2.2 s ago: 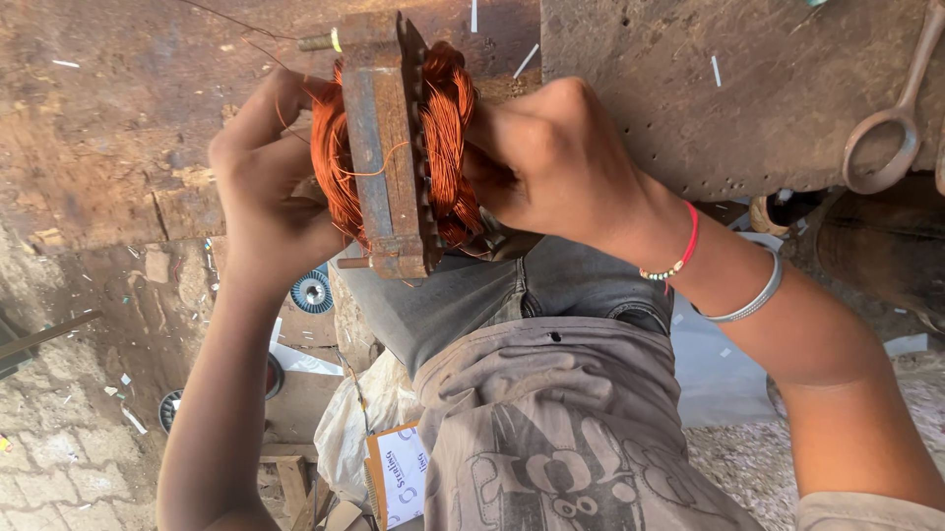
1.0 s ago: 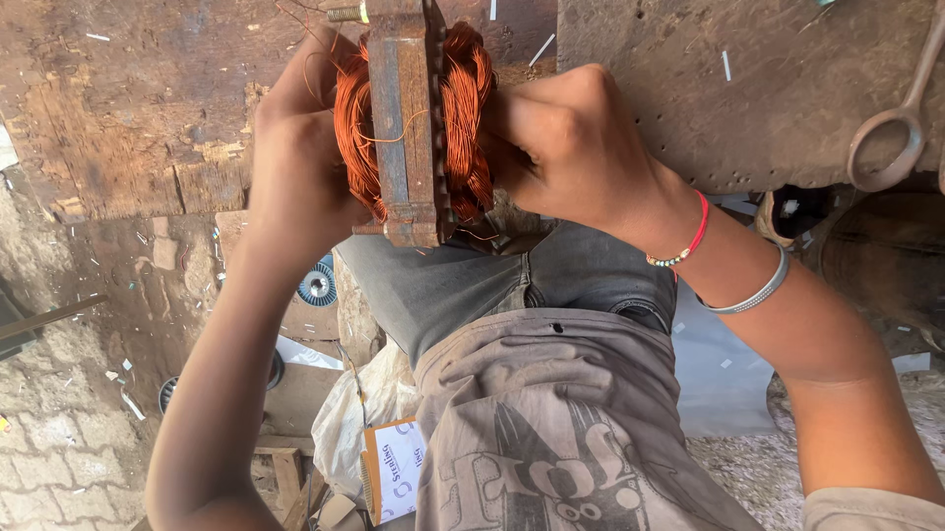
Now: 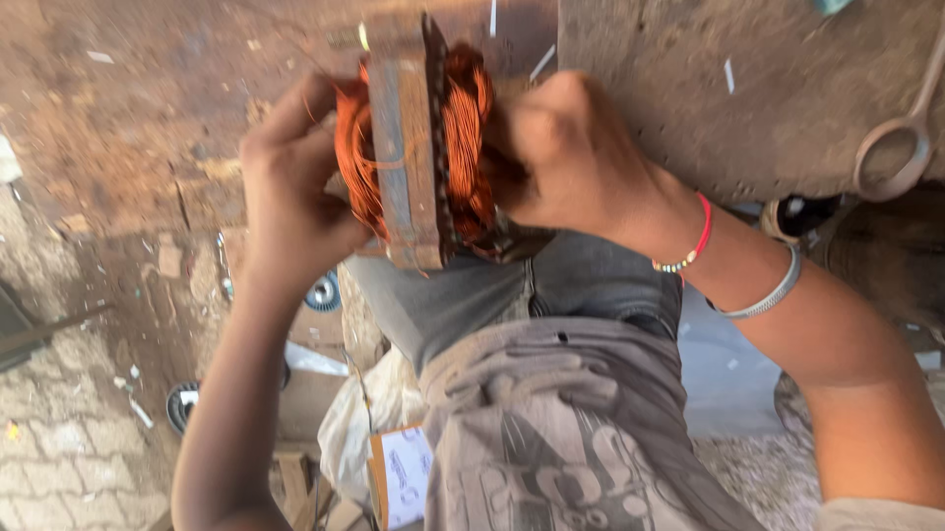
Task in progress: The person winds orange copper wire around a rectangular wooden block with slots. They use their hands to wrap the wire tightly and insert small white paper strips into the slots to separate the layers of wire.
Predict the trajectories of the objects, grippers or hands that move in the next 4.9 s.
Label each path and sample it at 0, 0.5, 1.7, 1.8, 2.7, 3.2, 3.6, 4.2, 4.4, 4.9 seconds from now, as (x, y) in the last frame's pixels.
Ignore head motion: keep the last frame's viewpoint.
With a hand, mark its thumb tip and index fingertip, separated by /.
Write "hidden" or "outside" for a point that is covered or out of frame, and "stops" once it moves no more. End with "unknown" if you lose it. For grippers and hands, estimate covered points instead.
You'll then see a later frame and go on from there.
motor stator block with copper coils: (411, 145) (417, 138) (440, 144) (438, 143) (428, 148) (426, 158) (424, 159) (423, 163) stops
left hand: (403, 170)/(395, 119) (399, 168)/(399, 129) (391, 180)/(417, 118) (395, 190)/(413, 136) (413, 166)/(411, 119) (404, 172)/(404, 132) (404, 177)/(405, 134) (411, 181)/(407, 132) (404, 176)/(394, 137) (414, 193)/(422, 144)
right hand: (476, 158)/(500, 149) (477, 156)/(505, 145) (504, 153)/(527, 154) (498, 154)/(517, 152) (501, 159)/(513, 157) (494, 179)/(510, 158) (486, 173)/(501, 160) (498, 176)/(534, 172) (491, 167)/(515, 162) (492, 173)/(467, 122)

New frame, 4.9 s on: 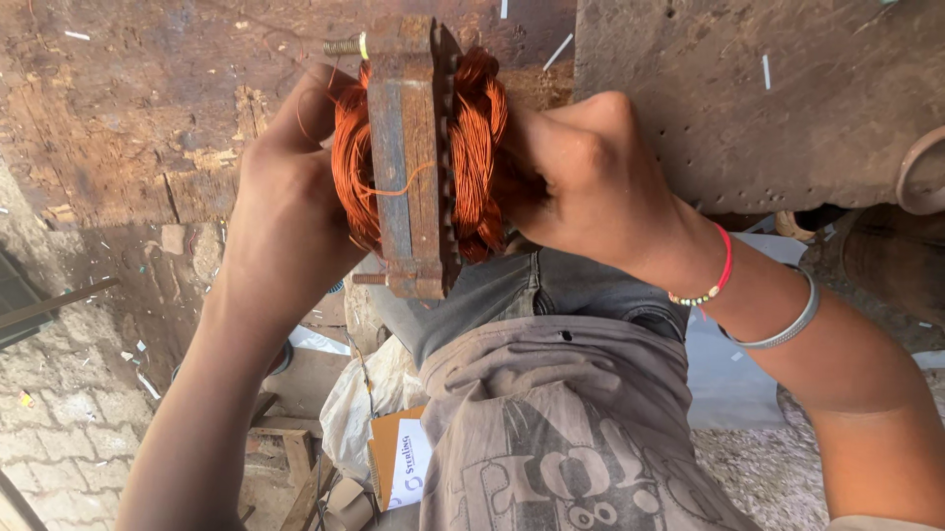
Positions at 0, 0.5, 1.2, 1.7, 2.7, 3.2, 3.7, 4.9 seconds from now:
motor stator block with copper coils: (413, 156) (403, 152) (409, 144) (405, 147) (429, 147) (417, 151) (435, 151) (465, 166)
left hand: (407, 186)/(417, 134) (403, 159)/(409, 115) (409, 133)/(376, 141) (414, 173)/(412, 118) (426, 147)/(406, 127) (424, 113)/(417, 77) (431, 129)/(417, 70) (432, 169)/(422, 93)
right hand: (495, 166)/(469, 110) (477, 178)/(485, 142) (485, 160)/(520, 160) (488, 154)/(511, 149) (506, 169)/(545, 168) (494, 159)/(510, 151) (510, 174)/(518, 159) (541, 169)/(571, 184)

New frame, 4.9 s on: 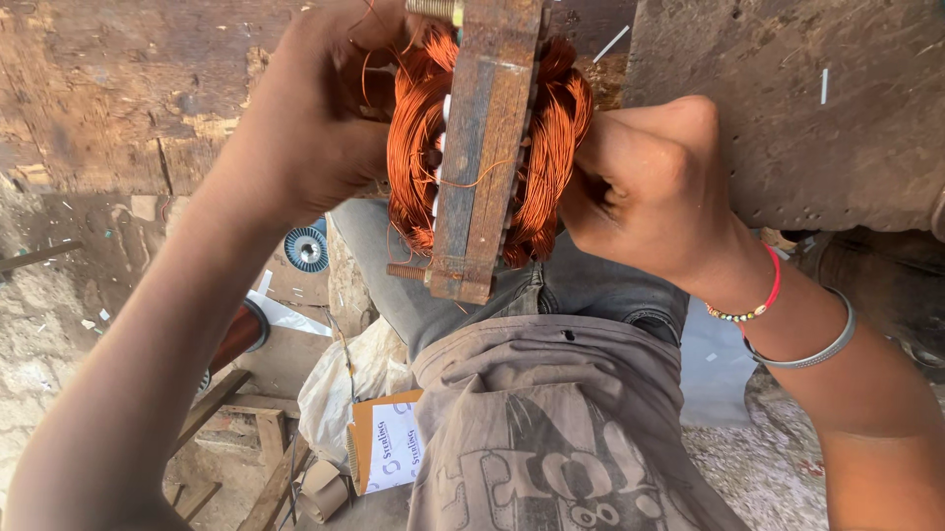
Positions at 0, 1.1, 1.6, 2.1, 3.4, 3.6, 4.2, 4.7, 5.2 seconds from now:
motor stator block with copper coils: (484, 148) (480, 123) (486, 127) (482, 128) (471, 135) (464, 139) (466, 115) (463, 118) (473, 127)
left hand: (452, 147)/(449, 67) (462, 109)/(474, 25) (464, 132)/(483, 50) (466, 103)/(459, 35) (473, 101)/(464, 22) (471, 112)/(458, 40) (456, 94)/(449, 34) (464, 106)/(451, 30) (470, 88)/outside
right hand: (559, 157)/(590, 173) (561, 143)/(586, 154) (540, 154)/(581, 161) (566, 162)/(586, 169) (556, 148)/(564, 156) (563, 164)/(585, 172) (634, 198)/(631, 191) (553, 201)/(549, 196) (531, 133)/(559, 49)

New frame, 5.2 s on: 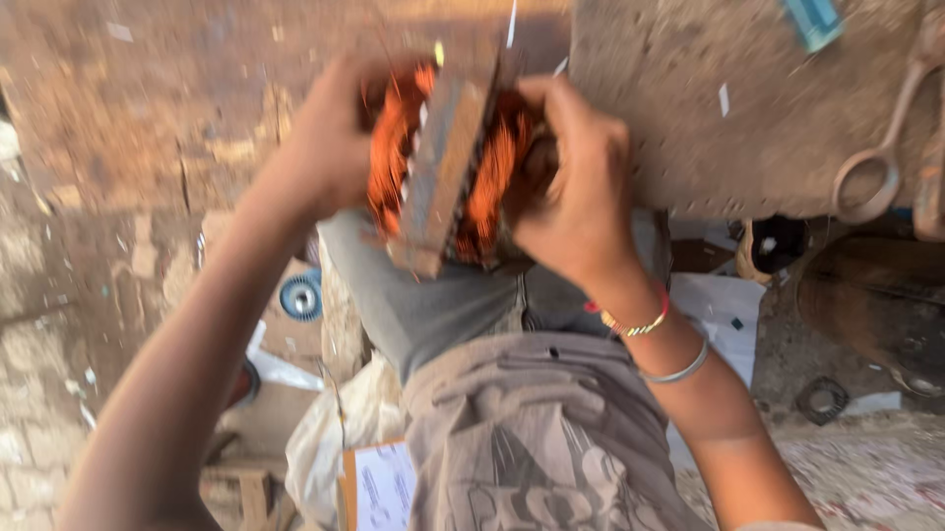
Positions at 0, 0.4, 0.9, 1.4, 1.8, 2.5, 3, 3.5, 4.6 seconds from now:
motor stator block with copper coils: (447, 159) (440, 165) (446, 175) (459, 174) (456, 169) (442, 147) (457, 163) (465, 170) (467, 177)
left hand: (444, 130)/(441, 64) (449, 128)/(447, 100) (372, 159)/(431, 92) (425, 157)/(454, 85) (438, 164)/(448, 102) (445, 156)/(422, 73) (458, 155)/(450, 95) (464, 163)/(450, 97) (456, 170)/(439, 91)
right hand: (493, 161)/(507, 94) (507, 187)/(508, 183) (508, 190)/(522, 191) (512, 195)/(519, 190) (521, 217)/(544, 218) (522, 220)/(550, 229) (455, 173)/(473, 115) (467, 180)/(477, 108) (446, 186)/(468, 106)

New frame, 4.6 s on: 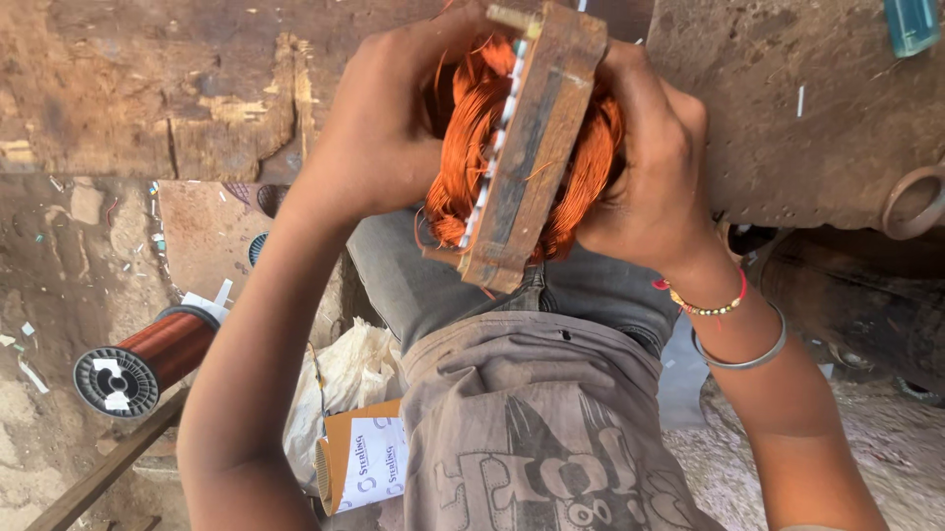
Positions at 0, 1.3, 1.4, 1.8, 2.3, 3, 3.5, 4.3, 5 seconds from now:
motor stator block with copper coils: (529, 148) (529, 155) (531, 162) (512, 160) (518, 166) (517, 124) (543, 168) stops
large rusty scissors: (916, 201) (916, 201) (916, 201) (916, 201) (916, 201) (916, 201) (916, 201) outside (688, 356)
small white paper piece: hidden hidden hidden hidden hidden hidden (543, 269) (695, 270) (709, 251)
left hand: (522, 139)/(511, 36) (516, 144)/(513, 44) (517, 153)/(520, 44) (412, 125)/(352, 53) (490, 214)/(493, 187) (499, 192)/(492, 174) (532, 270)/(537, 254) (678, 276)/(685, 255) (702, 251)/(693, 246)
right hand: (509, 159)/(565, 63) (515, 166)/(572, 73) (518, 170)/(568, 76) (588, 142)/(588, 55) (572, 138)/(594, 73) (575, 110)/(593, 28) (700, 229)/(702, 196) (939, 239)/outside (670, 443)/(621, 373)

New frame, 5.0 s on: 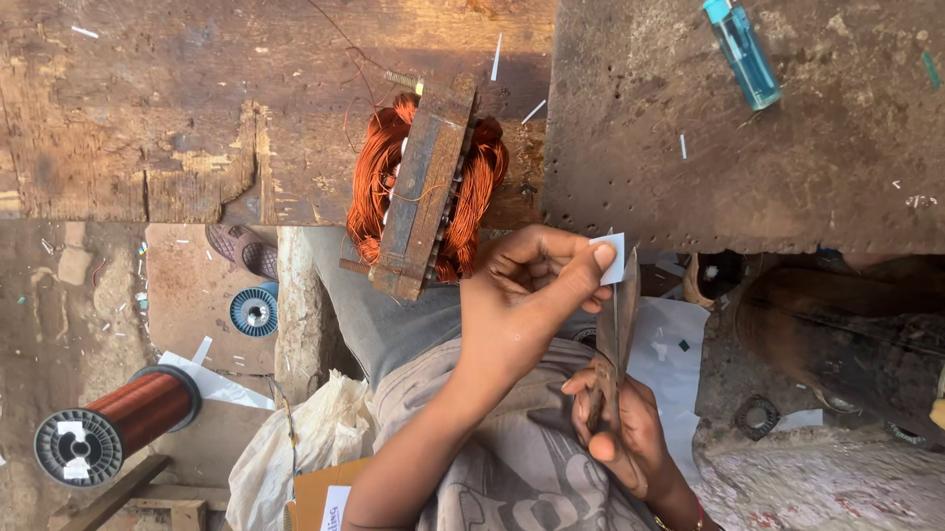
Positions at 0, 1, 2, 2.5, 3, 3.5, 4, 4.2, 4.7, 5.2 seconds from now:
motor stator block with copper coils: (427, 187) (427, 187) (427, 187) (427, 187) (427, 187) (418, 169) (420, 172) (415, 175) (420, 182) (424, 175)
large rusty scissors: (616, 361) (607, 363) (691, 121) stops
small white paper piece: (608, 258) (612, 254) (524, 323) (491, 325) hidden hidden hidden hidden hidden hidden
left hand: (600, 258)/(597, 256) (606, 258)/(598, 261) (509, 331)/(501, 320) (478, 340)/(476, 315) (285, 243)/(253, 242) (413, 163)/(392, 113) (417, 162)/(388, 122) (410, 164)/(390, 113) (411, 169)/(391, 103) (421, 166)/(390, 126)
right hand: (605, 447)/(569, 388) (566, 418)/(570, 395) (544, 315)/(540, 301) (505, 331)/(503, 316) (505, 228)/(507, 226) (492, 210)/(486, 202) (462, 208)/(471, 194) (430, 223)/(453, 195) (422, 238)/(448, 204) (459, 217)/(471, 201)

